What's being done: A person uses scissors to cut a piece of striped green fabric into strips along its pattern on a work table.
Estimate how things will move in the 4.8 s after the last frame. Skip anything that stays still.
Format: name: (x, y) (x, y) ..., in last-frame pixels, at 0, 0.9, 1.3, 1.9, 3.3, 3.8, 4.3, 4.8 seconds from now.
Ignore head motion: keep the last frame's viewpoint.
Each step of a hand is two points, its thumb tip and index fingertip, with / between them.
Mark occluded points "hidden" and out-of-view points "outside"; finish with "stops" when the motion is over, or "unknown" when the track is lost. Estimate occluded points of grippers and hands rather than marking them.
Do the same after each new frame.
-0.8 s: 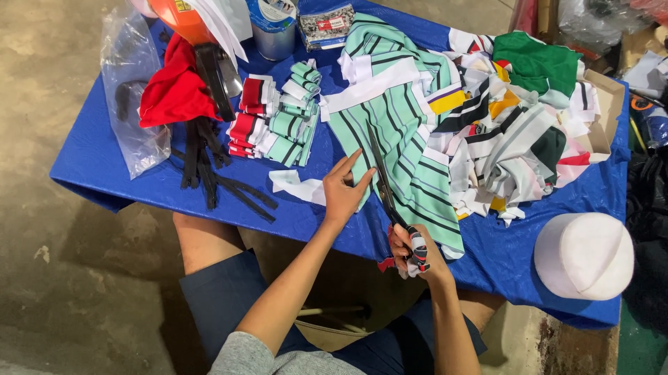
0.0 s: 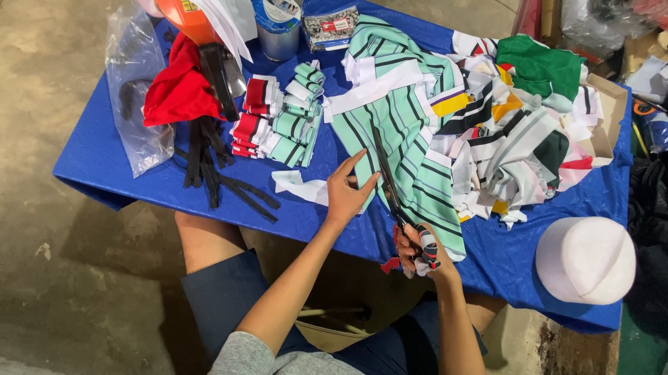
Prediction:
large black scissors with cloth-wrapped handles: (398, 213) (401, 211) (399, 211) (399, 211) (401, 208) (432, 233) (452, 212) (396, 231)
left hand: (377, 174)/(365, 149) (373, 175)/(361, 153) (373, 174)/(361, 152) (374, 175)/(361, 151) (375, 176)/(363, 151) (334, 162)/(334, 142) (400, 204)/(404, 195) (354, 130)/(339, 117)
right hand: (405, 216)/(404, 235) (402, 218)/(406, 235) (389, 219)/(404, 240) (400, 219)/(405, 240) (402, 210)/(405, 234) (426, 253)/(431, 275) (438, 227)/(432, 252) (403, 247)/(398, 276)

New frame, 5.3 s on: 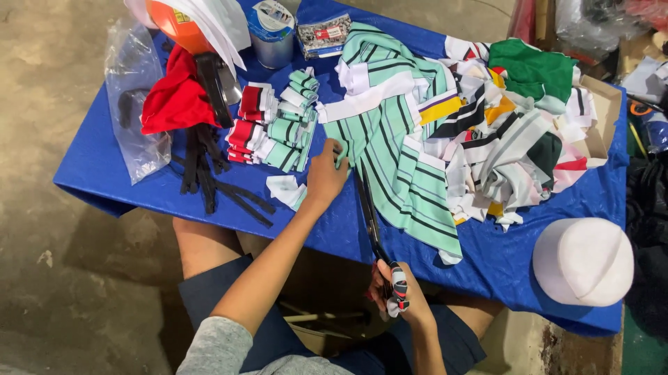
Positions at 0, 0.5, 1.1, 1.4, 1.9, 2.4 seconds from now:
large black scissors with cloth-wrapped handles: (375, 237) (372, 233) (370, 222) stops
right hand: (378, 258)/(382, 289) (373, 253)/(380, 280) (365, 238)/(370, 260) (366, 234)/(373, 259) (365, 235)/(375, 261) (365, 236)/(376, 263)

